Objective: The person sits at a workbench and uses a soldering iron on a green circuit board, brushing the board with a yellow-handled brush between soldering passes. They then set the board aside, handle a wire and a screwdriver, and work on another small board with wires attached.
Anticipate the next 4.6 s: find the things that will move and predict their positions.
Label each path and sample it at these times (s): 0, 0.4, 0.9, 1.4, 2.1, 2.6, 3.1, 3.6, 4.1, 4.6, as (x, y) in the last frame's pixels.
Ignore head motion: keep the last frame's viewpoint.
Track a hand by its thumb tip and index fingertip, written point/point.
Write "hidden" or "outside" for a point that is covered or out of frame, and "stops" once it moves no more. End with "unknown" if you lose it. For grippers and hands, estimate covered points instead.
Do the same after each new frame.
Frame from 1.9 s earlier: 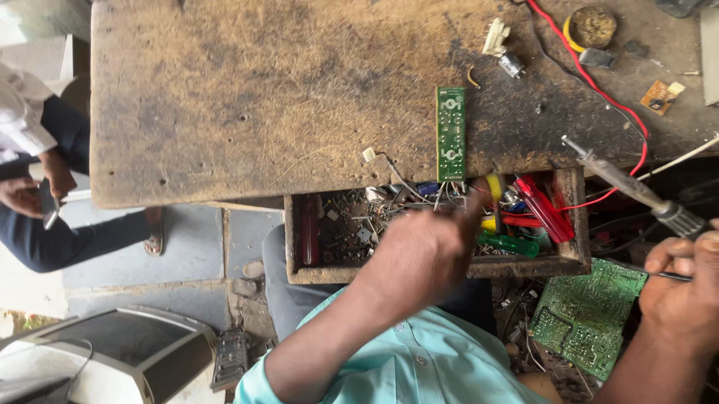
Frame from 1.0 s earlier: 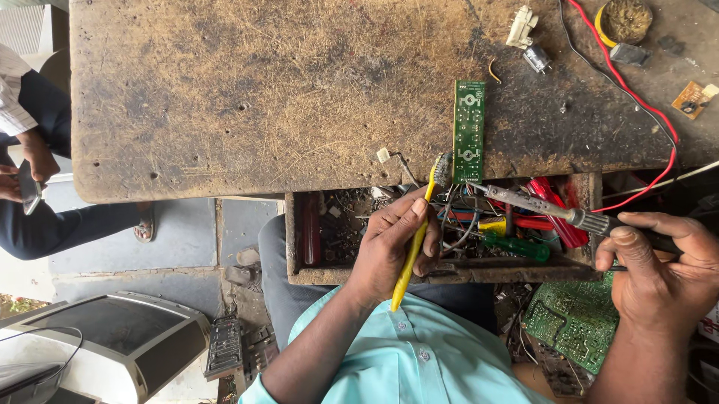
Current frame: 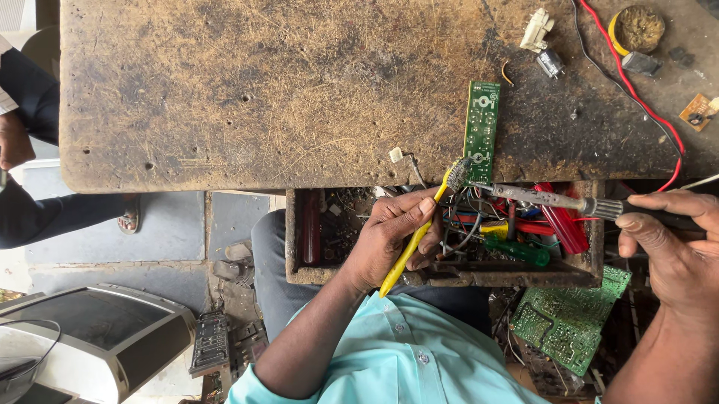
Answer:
yellow toothbrush: (422, 229) (423, 230) (422, 231) (422, 231) (440, 208) (471, 173) (483, 174) (426, 234) stops
soldering iron: (586, 206) (587, 209) (578, 223) (570, 227) (570, 227) (569, 227) (672, 224) (602, 229) (595, 226) (597, 218)
left hand: (430, 201)/(457, 202) (431, 202)/(448, 221) (430, 200)/(446, 222) (430, 202)/(455, 195) (448, 221)/(443, 171) (446, 231)/(461, 168) (458, 237)/(475, 189) (438, 213)/(449, 186) (439, 210)/(459, 187) (440, 209)/(464, 192)
right hand: (624, 220)/(641, 213) (622, 220)/(639, 212) (610, 237)/(627, 235) (602, 237)/(615, 233) (599, 237)/(613, 232) (610, 244)/(619, 240) (715, 267)/(704, 271) (649, 244)/(657, 251) (639, 239)/(645, 241) (628, 228)/(647, 224)

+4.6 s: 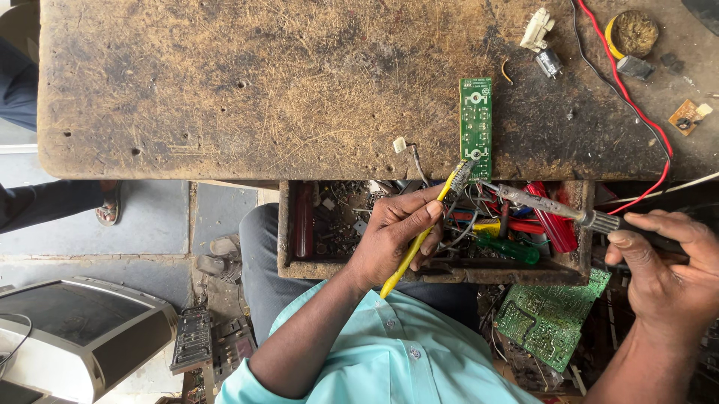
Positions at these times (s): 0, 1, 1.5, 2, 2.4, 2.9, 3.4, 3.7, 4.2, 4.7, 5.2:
yellow toothbrush: (425, 231) (472, 168) (475, 166) (464, 217) (415, 203) (415, 205) (414, 206) (414, 208) stops
soldering iron: (586, 218) (580, 224) (698, 213) (636, 224) (608, 216) (592, 218) (589, 221) (580, 223) (576, 223) (600, 229) (586, 225)
left hand: (436, 205)/(459, 188) (460, 216)/(462, 167) (452, 242)/(479, 180) (447, 253)/(461, 221) (421, 211)/(425, 177) (422, 213)/(426, 177) stops
right hand: (616, 228)/(633, 225) (607, 230)/(621, 227) (694, 263)/(692, 262) (679, 250)/(681, 253) (656, 236)/(655, 242) (636, 230)/(635, 231) (635, 236)/(632, 237) (626, 236)/(628, 234) (618, 233)/(620, 234) (645, 242)/(644, 245) (629, 240)/(633, 237)

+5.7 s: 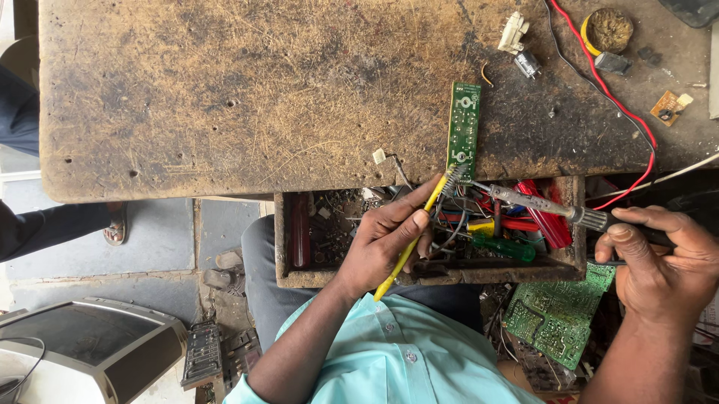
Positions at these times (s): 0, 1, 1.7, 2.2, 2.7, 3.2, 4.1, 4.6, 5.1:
yellow toothbrush: (416, 236) (418, 237) (439, 202) (476, 171) (477, 268) (410, 242) (418, 238) (418, 238) hidden
soldering iron: (579, 214) (579, 206) (569, 212) (564, 214) (644, 223) (578, 218) (573, 212) stops
left hand: (428, 216)/(439, 179) (431, 216)/(444, 181) (447, 220)/(442, 171) (449, 242)/(467, 173) (482, 293)/(502, 245) (416, 223)/(426, 194) (423, 215)/(439, 189) (423, 218)/(437, 192) (215, 396)/(284, 383)
right hand: (616, 227)/(622, 222) (609, 220)/(619, 208) (596, 222)/(610, 214) (598, 227)/(608, 221) (691, 249)/(680, 257) (624, 230)/(623, 230) (618, 225)/(617, 225) (615, 230)/(615, 228) (619, 224)/(621, 225)

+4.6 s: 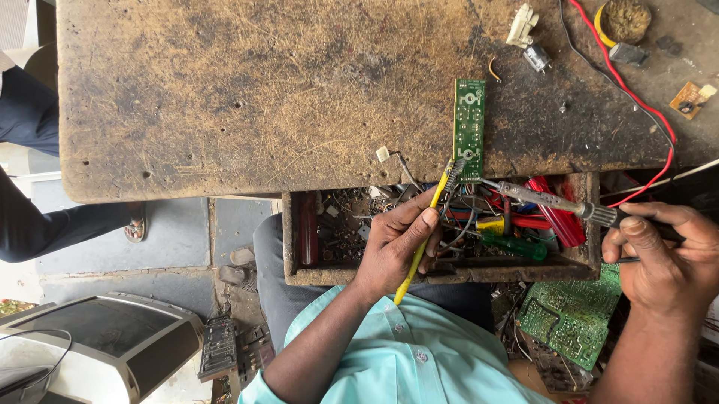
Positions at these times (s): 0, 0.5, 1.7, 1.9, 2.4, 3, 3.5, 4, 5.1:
yellow toothbrush: (426, 236) hidden (433, 201) (433, 200) (445, 194) (481, 171) (496, 182) (410, 239) (421, 233)
soldering iron: (586, 210) (592, 208) (585, 208) (585, 210) (579, 215) (579, 215) (645, 214) (591, 216) (578, 217)
left hand: (430, 216)/(445, 189) (218, 392)/(281, 381) (440, 211)/(442, 181) (439, 211)/(440, 182) (450, 217)/(441, 172) (454, 248)/(465, 170) (470, 243)/(495, 186) (417, 215)/(431, 195) (427, 209)/(445, 186)
right hand: (632, 228)/(632, 226) (636, 221)/(639, 222) (626, 221)/(629, 212) (623, 224)/(630, 215) (611, 227)/(624, 216) (631, 227)/(631, 228) (701, 244)/(690, 246) (640, 230)/(635, 230) (623, 229)/(624, 228)

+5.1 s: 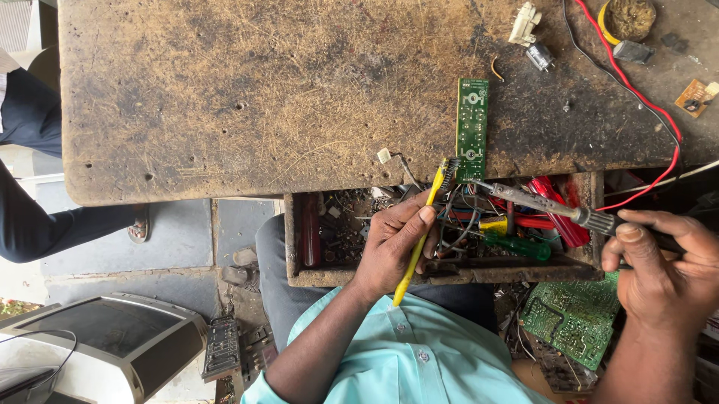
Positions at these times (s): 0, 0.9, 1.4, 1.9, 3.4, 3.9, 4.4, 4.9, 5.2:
yellow toothbrush: (424, 233) (426, 234) (442, 197) (474, 165) (426, 238) (424, 237) (428, 240) (470, 164) (474, 169)
soldering iron: (582, 217) (597, 202) (585, 211) (576, 213) (581, 218) (583, 214) (580, 214) (575, 214) (572, 212)
left hand: (429, 209)/(447, 186) (433, 209)/(453, 191) (446, 215)/(439, 171) (454, 231)/(461, 163) (428, 210)/(449, 181) (426, 207)/(453, 182) (436, 211)/(451, 179) (462, 224)/(462, 163) (454, 234)/(462, 167)
right hand: (627, 228)/(628, 227) (633, 212)/(646, 206) (622, 221)/(632, 215) (609, 221)/(620, 214) (628, 229)/(629, 231) (619, 222)/(629, 218) (613, 220)/(623, 216) (609, 222)/(618, 213) (613, 224)/(617, 220)

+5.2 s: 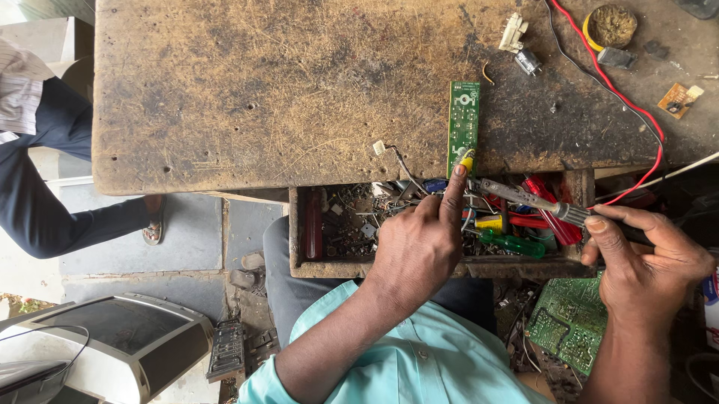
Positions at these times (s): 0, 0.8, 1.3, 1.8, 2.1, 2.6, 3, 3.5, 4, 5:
yellow toothbrush: (465, 165) (461, 248) (414, 235) (421, 233) (420, 234) (423, 232) (422, 232) (443, 191) (471, 167) (410, 243)
soldering iron: (562, 210) (593, 216) (586, 216) (581, 215) (580, 209) (582, 210) (577, 207) (570, 209) (580, 209) (580, 213)
left hand: (447, 228)/(454, 162) (458, 266)/(471, 243) (414, 204)/(435, 182) (422, 205)/(443, 184) (424, 205)/(446, 186) (426, 207)/(446, 187) (427, 209)/(445, 185) (450, 210)/(439, 160) (450, 237)/(461, 165) (417, 217)/(432, 187)
right hand: (600, 221)/(605, 218) (648, 232)/(646, 236) (634, 227)/(631, 231) (625, 225)/(623, 228) (615, 217)/(616, 218) (614, 218)/(619, 215) (611, 213)/(617, 209) (602, 215)/(608, 212) (632, 226)/(628, 225) (626, 221)/(623, 224)

